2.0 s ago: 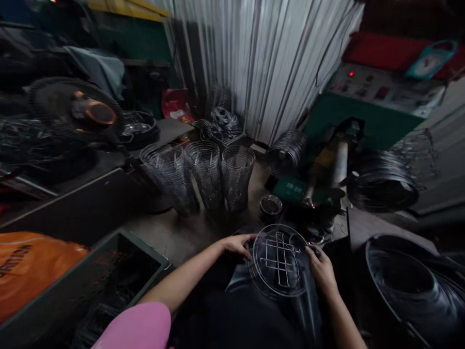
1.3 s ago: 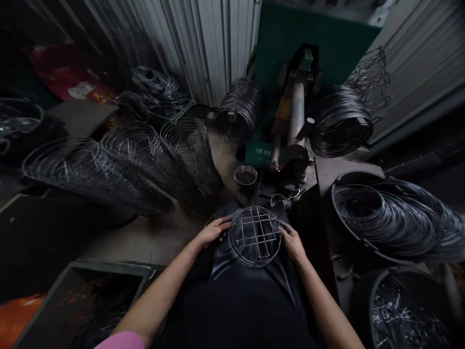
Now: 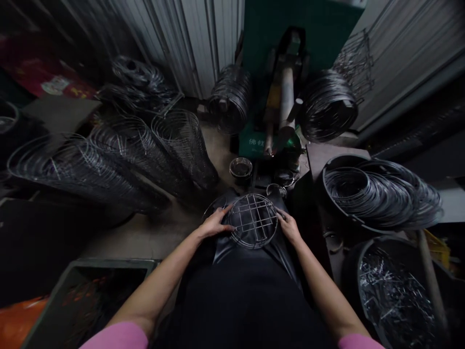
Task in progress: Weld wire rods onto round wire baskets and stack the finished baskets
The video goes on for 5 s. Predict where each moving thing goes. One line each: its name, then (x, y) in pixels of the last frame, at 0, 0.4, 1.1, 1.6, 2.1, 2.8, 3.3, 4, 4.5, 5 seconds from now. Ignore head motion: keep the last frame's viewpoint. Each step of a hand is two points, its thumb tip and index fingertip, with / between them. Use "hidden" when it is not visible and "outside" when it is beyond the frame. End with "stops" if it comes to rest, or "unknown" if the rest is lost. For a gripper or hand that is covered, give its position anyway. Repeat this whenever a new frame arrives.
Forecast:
wire ring with crossbars: (224, 218) (224, 218) (224, 218) (224, 218) (224, 218) (244, 198) (251, 222) stops
left hand: (233, 227)/(231, 205) (237, 219)/(235, 204) (235, 215)/(234, 202) (237, 218)/(234, 202) (238, 222)/(233, 204) (249, 219)/(259, 211) (242, 193)/(239, 187) (239, 201)/(240, 196) (238, 202)/(239, 197) (238, 208)/(234, 197)
right hand: (275, 214)/(273, 208) (278, 214)/(277, 208) (277, 211)/(273, 206) (275, 208)/(270, 204) (274, 211)/(270, 204) (286, 193)/(275, 191) (279, 199)/(279, 194) (275, 204)/(272, 202) (279, 202)/(274, 198) (279, 219)/(268, 216)

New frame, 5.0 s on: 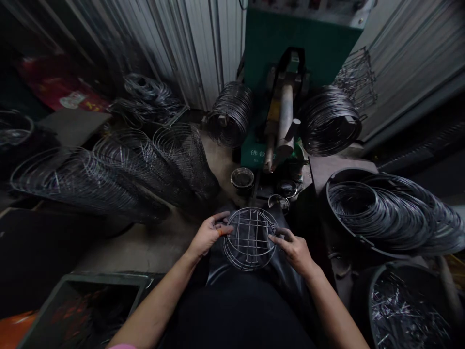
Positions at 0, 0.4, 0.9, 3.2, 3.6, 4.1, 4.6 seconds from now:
round wire basket: (250, 238) (251, 239) (251, 239) (250, 239) (261, 204) (264, 202) (266, 206)
bunch of short wire rods: hidden hidden hidden (312, 231) (290, 224) (271, 210) (273, 215)
left hand: (234, 227)/(230, 213) (234, 231)/(233, 216) (234, 232)/(235, 217) (252, 239)/(253, 214) (257, 214)/(257, 189) (260, 212)/(262, 191) (260, 212)/(262, 191)
right hand: (278, 240)/(266, 236) (278, 254)/(266, 246) (273, 228)/(272, 223) (297, 230)/(296, 223) (286, 231)/(281, 224) (266, 210)/(261, 205) (269, 215)/(260, 209)

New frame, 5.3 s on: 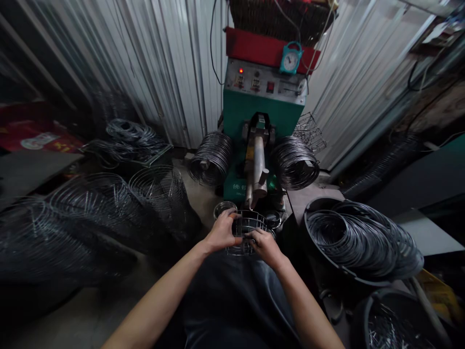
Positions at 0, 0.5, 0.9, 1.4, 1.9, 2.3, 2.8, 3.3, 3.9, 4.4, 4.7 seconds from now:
round wire basket: (246, 232) (245, 226) (248, 220) (244, 217) (244, 216) (245, 212) (245, 219) (242, 238) (244, 240) (245, 246) (243, 243)
bunch of short wire rods: (251, 238) (255, 227) (265, 222) (265, 214) (275, 257) (280, 262) (284, 266) (275, 257) (263, 246) (259, 252) (257, 249)
left hand: (240, 239)/(241, 218) (246, 226)/(245, 207) (247, 222)/(245, 202) (247, 212)/(244, 196) (247, 211)/(246, 194) (241, 217)/(238, 191) (233, 223)/(226, 202) (237, 251)/(229, 225) (242, 251)/(240, 226) (244, 257)/(243, 230) (243, 253)/(241, 226)
right hand: (248, 240)/(242, 237) (252, 225)/(247, 223) (258, 218)/(255, 216) (262, 214)/(262, 212) (274, 250)/(275, 248) (279, 252)/(282, 253) (281, 257)/(282, 254) unknown

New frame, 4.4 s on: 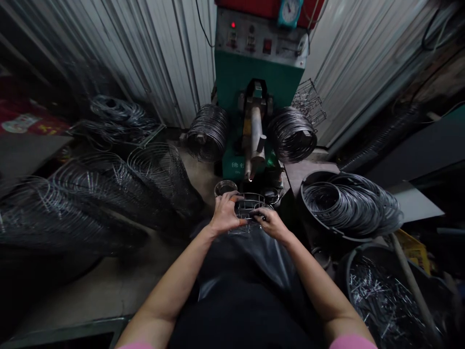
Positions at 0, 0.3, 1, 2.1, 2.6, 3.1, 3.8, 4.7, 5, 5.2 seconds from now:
round wire basket: (246, 212) (244, 210) (247, 195) (246, 187) (245, 186) (243, 186) (243, 209) (247, 196) stops
bunch of short wire rods: (259, 216) (257, 214) (255, 196) (279, 222) (279, 227) (278, 233) (254, 210) (255, 200) stops
left hand: (246, 221)/(244, 199) (244, 218)/(241, 196) (246, 199)/(242, 180) (247, 186)/(238, 170) (246, 185)/(236, 167) (237, 193)/(220, 174) (242, 218)/(243, 198) (243, 199)/(241, 181) stops
right hand: (255, 217)/(249, 216) (252, 218)/(247, 214) (251, 197)/(247, 195) (276, 219)/(276, 218) unknown

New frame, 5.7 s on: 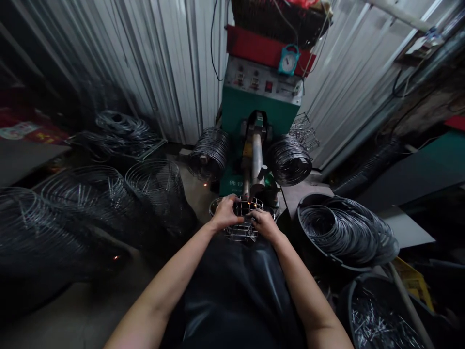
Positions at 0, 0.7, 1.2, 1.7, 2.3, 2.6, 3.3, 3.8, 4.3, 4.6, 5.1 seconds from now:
round wire basket: (242, 219) (244, 208) (242, 207) (243, 215) (243, 227) (244, 232) (245, 229) (244, 217) (242, 215) (244, 210) (244, 206)
bunch of short wire rods: (254, 219) (267, 236) (274, 246) (281, 253) (262, 232) (254, 235) (253, 236) (252, 221) (252, 212) (261, 212) (258, 204)
left hand: (242, 218)/(241, 201) (244, 205)/(238, 191) (234, 213)/(222, 191) unknown
right hand: (250, 219)/(244, 218) (266, 233)/(265, 230) (273, 236)/(273, 234) (281, 246)/(279, 242) (257, 240)/(257, 233) (251, 235)/(248, 234) (248, 237)/(244, 235) (248, 221)/(244, 220) (249, 212)/(244, 211) (256, 210)/(253, 208) (257, 204)/(255, 204)

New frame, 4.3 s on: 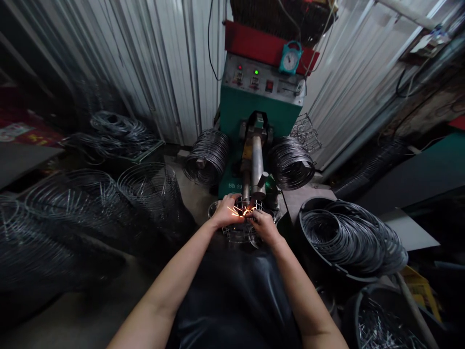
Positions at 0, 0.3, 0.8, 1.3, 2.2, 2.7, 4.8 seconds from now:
round wire basket: (241, 222) (243, 217) (244, 212) (246, 213) (246, 212) (243, 214) (249, 239)
bunch of short wire rods: (252, 219) (261, 220) (259, 211) (264, 249) (269, 271) (269, 281) (258, 245)
left hand: (244, 219)/(242, 196) (245, 218)/(242, 194) (247, 212)/(244, 189) (246, 212)/(240, 189) (245, 212)/(246, 189) (233, 213)/(229, 187) (245, 246)/(246, 213)
right hand: (249, 219)/(244, 218) (256, 217)/(253, 215) (257, 210)/(255, 211) (266, 243)/(261, 242) (263, 269)/(260, 266) (265, 277)/(260, 274) (252, 249)/(247, 242)

